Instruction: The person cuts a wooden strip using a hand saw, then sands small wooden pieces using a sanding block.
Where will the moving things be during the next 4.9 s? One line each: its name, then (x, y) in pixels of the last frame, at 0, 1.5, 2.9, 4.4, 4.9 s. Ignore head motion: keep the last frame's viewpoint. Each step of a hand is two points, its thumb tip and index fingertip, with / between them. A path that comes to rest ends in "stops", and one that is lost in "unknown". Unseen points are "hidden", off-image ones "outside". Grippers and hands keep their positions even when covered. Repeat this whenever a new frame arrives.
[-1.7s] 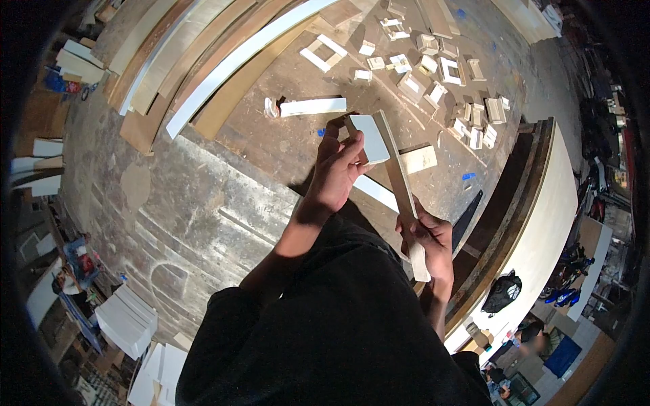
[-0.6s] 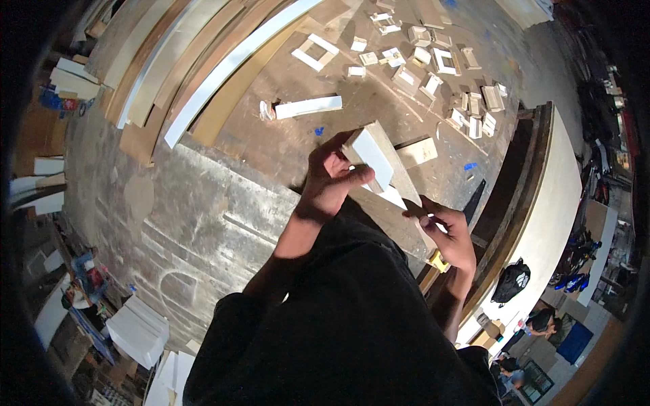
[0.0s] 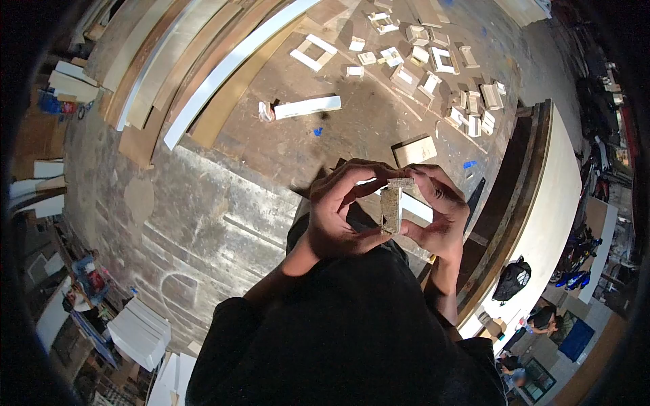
small white-faced wooden block: (390, 208) (371, 173) (322, 145) (321, 150) (321, 150)
narrow wooden strip: (403, 191) (399, 178) (395, 168) (455, 236) (450, 235)
yellow-handled hand saw: (470, 208) (470, 208) (470, 208) (484, 241) (482, 236)
left hand: (399, 231)/(389, 170) (375, 183)/(366, 147) (322, 143)/(322, 142) (431, 256)/(427, 264) (429, 248)/(424, 254)
right hand: (388, 231)/(405, 173) (402, 199)/(400, 172) (400, 177)/(398, 178) (442, 267)/(449, 256) (443, 264)/(448, 254)

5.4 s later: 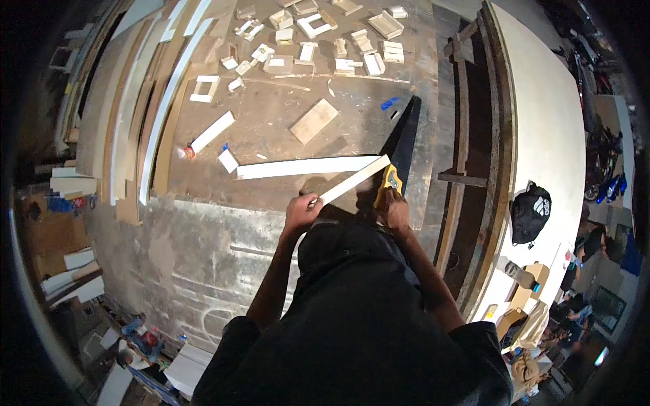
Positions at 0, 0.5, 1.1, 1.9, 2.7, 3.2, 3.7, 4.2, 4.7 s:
narrow wooden strip: (350, 183) (417, 179) (444, 205) (451, 174) (420, 196) stops
yellow-handled hand saw: (398, 160) (466, 218) (485, 218) (486, 198) (475, 193) (466, 192) (469, 190) (471, 184) (510, 216)
left hand: (321, 200)/(317, 203) (393, 175)/(387, 173) (426, 199)/(421, 197) (446, 195)/(447, 196) (436, 206)/(435, 208) (438, 200)/(422, 188) (436, 201)/(436, 194) (437, 200)/(435, 193) (429, 195)/(429, 192)
right hand: (379, 205)/(385, 191) (451, 238)/(450, 238) (470, 218)/(465, 219) (454, 210)/(459, 205) (450, 207)/(453, 200) (443, 202)/(445, 198) (444, 201)/(447, 196) (445, 197)/(448, 195) (481, 239)/(478, 239)

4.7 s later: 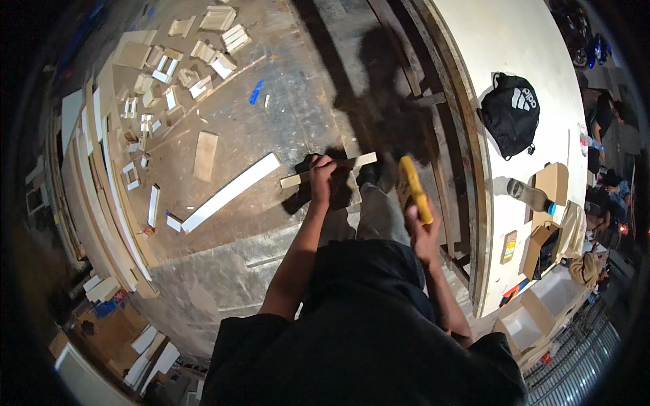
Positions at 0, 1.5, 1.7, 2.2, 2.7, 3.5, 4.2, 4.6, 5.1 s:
yellow-handled hand saw: (409, 183) (367, 191) (368, 188) (368, 166) (362, 169) (343, 147) (350, 163) (344, 169) (360, 167)
left hand: (341, 166)/(341, 161) (326, 148)/(332, 142) (331, 144)/(329, 138) (335, 133)/(317, 128) (330, 134)/(316, 127) (324, 134)/(312, 126) stops
right hand: (409, 207)/(410, 205) (372, 229)/(382, 234) (374, 228)/(383, 233) (376, 198)/(378, 212) (370, 206)/(375, 219) (354, 167)/(361, 186) (361, 186)/(369, 203) (358, 202)/(368, 211) (373, 195)/(377, 203)

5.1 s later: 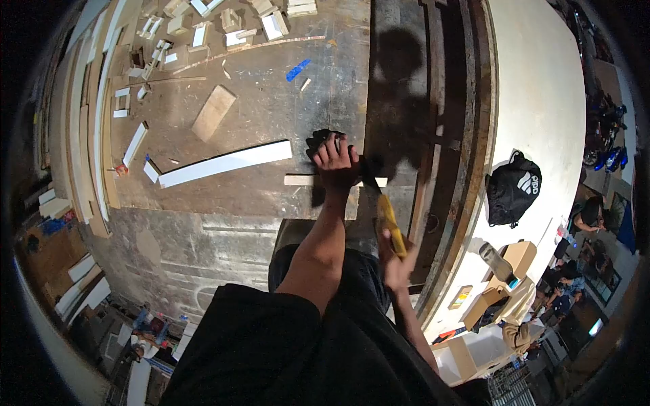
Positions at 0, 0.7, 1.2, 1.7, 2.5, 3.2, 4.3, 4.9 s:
narrow wooden strip: (333, 181) (335, 181) (333, 180) (333, 179) (335, 180) (330, 179) (311, 171) (303, 168)
short pale wooden piece: hidden hidden hidden hidden hidden (378, 179) (425, 196) (414, 209)
yellow-handled hand saw: (382, 200) (378, 201) (382, 205) (382, 201) (388, 217) (423, 177) (438, 173) (430, 167)
left hand: (353, 148)/(343, 137) (352, 147)/(343, 137) (351, 146)/(343, 136) (349, 143)/(342, 135) (350, 146)/(344, 138) (352, 146)/(346, 138) (341, 139)/(337, 132) (401, 210)/(398, 204)
right hand: (385, 232)/(383, 239) (380, 234)/(377, 248) (383, 239)/(380, 253) (388, 233)/(384, 246) (391, 257)/(388, 269) (409, 184)/(409, 186) (431, 192)/(434, 197) (428, 196)/(431, 200)

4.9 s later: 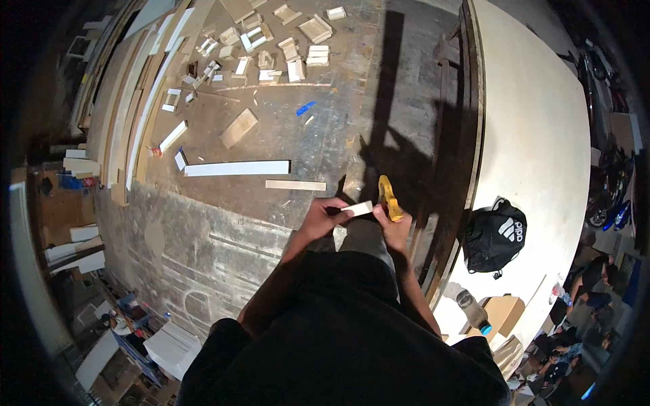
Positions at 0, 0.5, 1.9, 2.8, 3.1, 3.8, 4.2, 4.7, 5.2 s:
short pale wooden piece: (356, 210) (241, 191) (166, 185) (139, 167) (145, 169) (114, 167) (109, 190) (113, 189) (105, 166)
yellow-handled hand saw: (384, 187) (343, 194) (290, 161) (290, 166) stops
flat wooden sanding block: (239, 129) (239, 129) (239, 129) (239, 129) (237, 122) (141, 158) (156, 175) (160, 165) (148, 172)
left hand: (352, 216)/(352, 212) (242, 197)/(244, 192) (172, 193)/(173, 192) (144, 177)/(151, 172) (151, 180)/(158, 175) (125, 163)/(127, 176) (119, 182)/(128, 190) (122, 184)/(133, 180) (118, 171)/(119, 159)
right hand: (376, 207)/(380, 213) (315, 236)/(325, 239) (245, 196)/(252, 193) (204, 138)/(228, 141) (211, 126)/(229, 129) (119, 182)/(130, 147) (145, 199)/(141, 162) (142, 192)/(146, 152) (134, 198)/(133, 164)

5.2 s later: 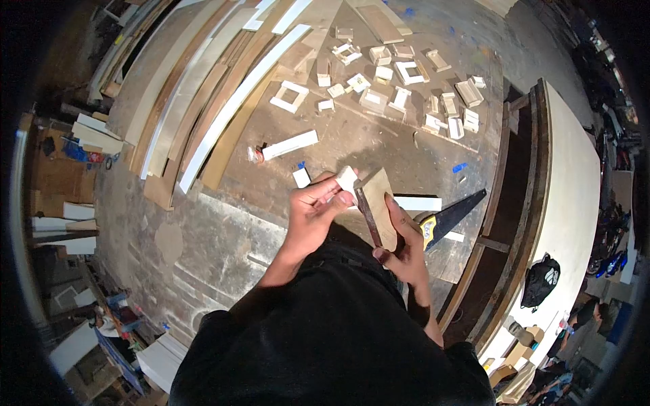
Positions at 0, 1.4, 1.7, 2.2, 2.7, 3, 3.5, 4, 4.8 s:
short pale wooden piece: (346, 183) (297, 192) (308, 200) (307, 203) (289, 188) (311, 190) (304, 186) (305, 212) (317, 205)
flat wooden sanding block: (377, 209) (361, 225) (358, 220) (360, 225) (367, 218) (362, 219) (368, 229) (368, 229) (366, 235)
left hand: (350, 197)/(354, 176) (290, 186)/(297, 180) (314, 201)/(313, 193) (316, 205)/(314, 196) (281, 177)/(283, 179) (318, 189)/(314, 194) (299, 181)/(296, 191) (307, 216)/(290, 207) (319, 222)/(304, 176)
right hand: (377, 250)/(392, 197) (344, 264)/(372, 208) (346, 267)/(370, 203) (351, 276)/(372, 217) (352, 259)/(379, 206) (354, 256)/(371, 198) (363, 266)/(373, 212) (365, 265)/(374, 214) (355, 280)/(381, 227)

